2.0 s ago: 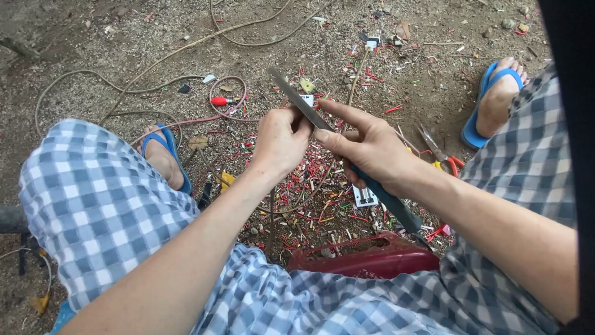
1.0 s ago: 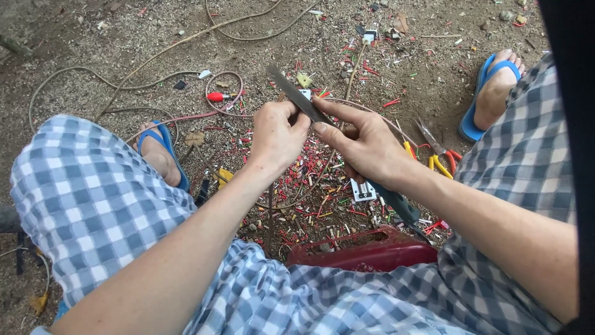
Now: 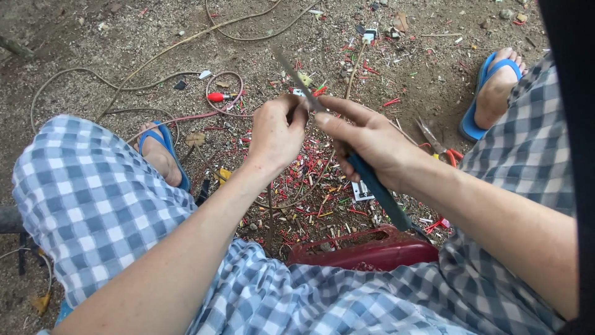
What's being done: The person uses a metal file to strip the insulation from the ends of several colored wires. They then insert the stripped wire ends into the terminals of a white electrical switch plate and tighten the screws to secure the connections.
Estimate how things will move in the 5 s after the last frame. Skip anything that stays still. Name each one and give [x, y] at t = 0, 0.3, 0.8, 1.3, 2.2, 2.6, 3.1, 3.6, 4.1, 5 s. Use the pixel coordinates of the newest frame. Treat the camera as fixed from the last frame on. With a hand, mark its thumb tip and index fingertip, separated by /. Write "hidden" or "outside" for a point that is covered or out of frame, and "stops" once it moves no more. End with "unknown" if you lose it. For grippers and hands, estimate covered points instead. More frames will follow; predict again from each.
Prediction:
blue-handled knife: [343, 145] [339, 149] [343, 153] [343, 154] [344, 152] [344, 148] [362, 132] [345, 149] [348, 152] [346, 142]
cable with colored wire ends: [270, 190] [275, 184] [270, 182] [275, 175] [276, 179] [278, 180] [282, 176] [274, 177] [281, 177] [286, 186]
left hand: [303, 106]/[312, 111] [298, 111]/[314, 119] [299, 115]/[309, 128] [302, 116]/[316, 126] [301, 121]/[317, 131] [303, 118]/[318, 130] [310, 108]/[327, 117] [309, 104]/[322, 118] [306, 117]/[321, 128] [305, 116]/[324, 125]
right hand: [323, 117]/[323, 100] [317, 126]/[319, 102] [319, 127]/[318, 108] [318, 127]/[323, 110] [320, 127]/[316, 106] [323, 125]/[318, 105] [342, 86]/[341, 66] [324, 125]/[320, 94] [323, 125]/[319, 103] [324, 121]/[319, 100]

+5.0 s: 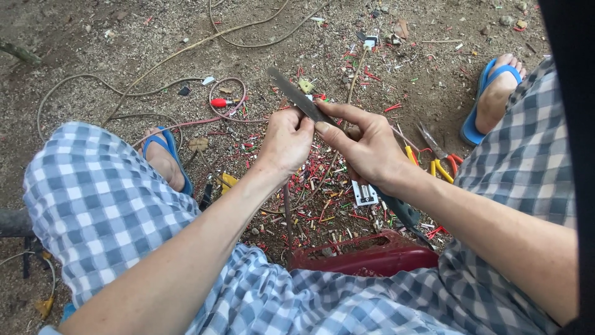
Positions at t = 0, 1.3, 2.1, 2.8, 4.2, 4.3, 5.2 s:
blue-handled knife: [345, 147] [357, 141] [350, 163] [345, 161] [381, 131] [377, 130] [348, 155]
cable with colored wire ends: [286, 190] [283, 176] [274, 180] [283, 184] [289, 175] [289, 175] [261, 190]
left hand: [305, 121]/[323, 130] [307, 114]/[325, 121] [300, 117]/[318, 120] [307, 126]/[320, 138] [303, 106]/[321, 107] [304, 108]/[319, 105] [302, 118]/[316, 114]
right hand: [324, 127]/[319, 106] [333, 125]/[334, 87] [324, 134]/[316, 108] [320, 132]/[317, 115] [376, 80]/[376, 95] [369, 75]/[357, 93] [326, 124]/[324, 104]

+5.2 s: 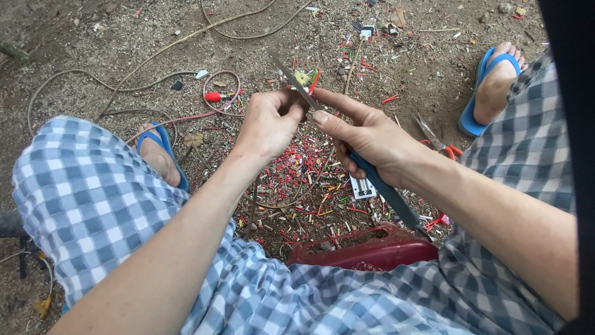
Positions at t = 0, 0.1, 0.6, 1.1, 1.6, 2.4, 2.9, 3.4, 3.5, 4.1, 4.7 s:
blue-handled knife: [344, 146] [344, 146] [347, 153] [346, 156] [346, 156] [347, 155] [345, 153] [344, 151] [343, 151] [351, 148] [364, 124]
cable with colored wire ends: [257, 184] [256, 184] [256, 182] [254, 183] [253, 183] [253, 186] [269, 176] [279, 174] [282, 174] [292, 177] [323, 111]
left hand: [297, 109]/[311, 105] [297, 110]/[311, 107] [297, 114]/[309, 114] [294, 115]/[306, 118] [294, 117]/[304, 124] [296, 113]/[302, 126] [301, 113]/[307, 129] [302, 115]/[313, 126] [302, 114]/[313, 123] [301, 106]/[316, 110] [319, 123]/[326, 122]
right hand: [321, 114]/[319, 93] [319, 115]/[318, 94] [318, 115]/[316, 99] [317, 120]/[315, 103] [318, 119]/[314, 104] [317, 120]/[313, 104] [320, 122]/[317, 107] [318, 123]/[319, 110] [316, 123]/[321, 102] [334, 98]/[331, 90] [330, 113]/[336, 117]

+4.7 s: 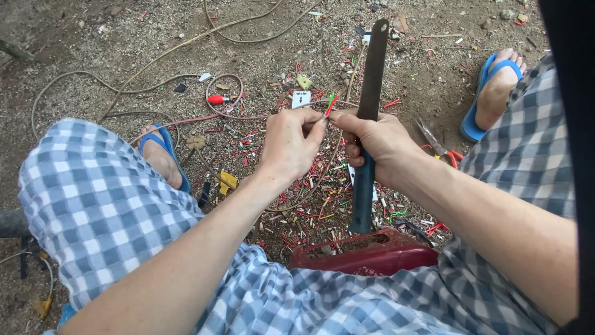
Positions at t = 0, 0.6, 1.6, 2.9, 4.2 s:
cable with colored wire ends: [326, 114] [330, 116] [291, 189] [284, 182] [328, 108]
left hand: [321, 125]/[329, 124] [323, 127]/[332, 130] [318, 123]/[330, 129] [314, 121]/[325, 130] [323, 112]/[331, 115]
right hand: [333, 116]/[338, 119] [335, 122]/[344, 126] [331, 119]/[344, 125] [329, 123]/[329, 123] [339, 96]/[343, 106]

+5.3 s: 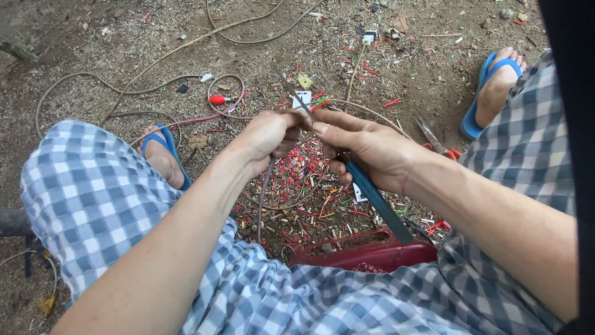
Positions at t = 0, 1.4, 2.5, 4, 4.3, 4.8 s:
cable with colored wire ends: [269, 171] [262, 170] [319, 108] [246, 195] [244, 202] [259, 178]

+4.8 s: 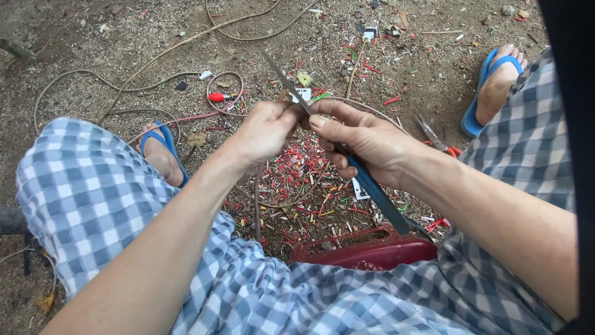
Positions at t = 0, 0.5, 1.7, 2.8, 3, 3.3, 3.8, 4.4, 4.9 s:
blue-handled knife: [338, 147] [340, 150] [348, 163] [356, 166] [356, 164] [353, 161] [360, 132] [362, 139] [358, 152]
cable with colored wire ends: [258, 177] [263, 178] [261, 178] [259, 180] [256, 180] [254, 179] [277, 173] [278, 193] [333, 119]
left hand: [297, 108]/[305, 128] [294, 108]/[295, 124] [294, 109]/[290, 125] [290, 116]/[292, 130] [291, 121]/[291, 134] [294, 123]/[294, 139] [304, 110]/[316, 119] [316, 125]/[328, 134] [320, 127]/[331, 137]
right hand: [315, 117]/[308, 108] [316, 119]/[310, 112] [316, 123]/[308, 102] [317, 125]/[306, 111] [317, 127]/[307, 116] [318, 129]/[309, 119] [326, 110]/[329, 102] [334, 117]/[343, 123] [336, 130]/[337, 125]

